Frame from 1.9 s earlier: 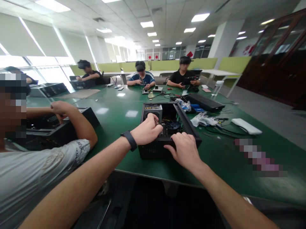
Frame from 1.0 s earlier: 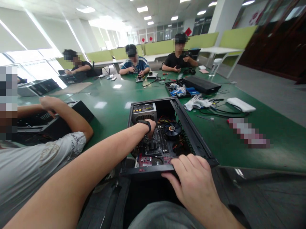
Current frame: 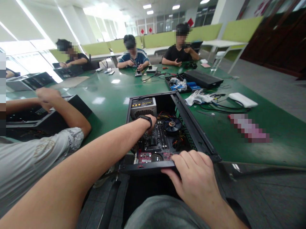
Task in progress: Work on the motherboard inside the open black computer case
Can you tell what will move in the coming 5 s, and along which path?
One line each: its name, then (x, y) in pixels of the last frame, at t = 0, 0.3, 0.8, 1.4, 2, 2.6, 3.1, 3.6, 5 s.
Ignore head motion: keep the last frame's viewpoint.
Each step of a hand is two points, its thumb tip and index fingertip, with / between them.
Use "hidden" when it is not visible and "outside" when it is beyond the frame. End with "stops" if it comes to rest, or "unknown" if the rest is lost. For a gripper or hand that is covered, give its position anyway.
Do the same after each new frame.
open black computer case: (164, 134) (165, 133) (165, 133) (165, 134) (165, 134) (156, 112) (150, 90) (148, 89) (164, 135)
left hand: (148, 137)/(150, 127) (149, 138)/(151, 127) (150, 138)/(151, 127) (151, 138)/(151, 127) (154, 135)/(153, 126) (140, 95)/(142, 103) (133, 120)/(134, 127) (132, 121)/(133, 128) (150, 136)/(151, 129)
right hand: (167, 166)/(173, 165) (167, 166)/(173, 164) (167, 166)/(173, 163) (167, 166)/(173, 163) (167, 166)/(172, 163) (159, 128)/(166, 124) (152, 93)/(155, 88) (150, 93)/(154, 89) (166, 168)/(173, 166)

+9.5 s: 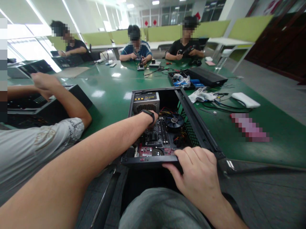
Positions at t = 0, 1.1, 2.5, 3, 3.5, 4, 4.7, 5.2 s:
left hand: (147, 130)/(151, 124) (146, 129)/(150, 124) (149, 131)/(151, 125) (148, 131)/(151, 126) (148, 130)/(151, 124) (148, 132)/(150, 124) (150, 133)/(151, 125) (163, 120)/(159, 120)

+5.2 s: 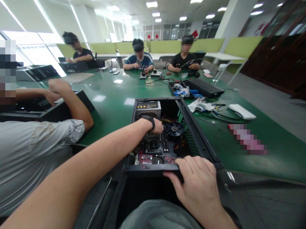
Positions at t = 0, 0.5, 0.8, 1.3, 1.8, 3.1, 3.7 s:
open black computer case: (167, 138) (162, 113) (157, 95) (155, 90) (162, 110) (170, 138) (170, 138)
left hand: (164, 128)/(160, 127) (156, 101)/(154, 107) (149, 107)/(143, 114) (144, 115)/(138, 123) (154, 105)/(152, 111) (151, 140)/(153, 132) (150, 138)/(153, 131)
right hand: (169, 170)/(175, 165) (162, 124)/(169, 121) (159, 101)/(163, 96) (157, 94)/(160, 90) (160, 125)/(166, 123) (171, 170)/(177, 170) (170, 170)/(177, 168)

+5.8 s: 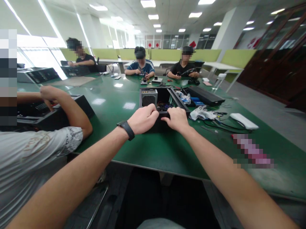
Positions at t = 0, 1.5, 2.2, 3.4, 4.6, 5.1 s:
open black computer case: (161, 110) (173, 145) (176, 148) stops
left hand: (157, 111)/(156, 117) (164, 139)/(162, 131) (154, 148)/(156, 138) stops
right hand: (162, 118)/(169, 115) (176, 179)/(181, 177) (177, 184)/(183, 183) stops

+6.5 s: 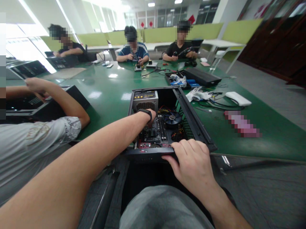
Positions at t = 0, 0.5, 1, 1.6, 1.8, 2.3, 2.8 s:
open black computer case: (165, 125) (165, 124) (164, 124) (154, 92) (151, 86) (149, 84) (158, 102)
right hand: (166, 154)/(172, 149) (167, 154)/(173, 149) (167, 151)/(173, 149) (154, 100)/(160, 95) (153, 91)/(156, 86) (151, 89)/(154, 83) (157, 119)/(164, 116)

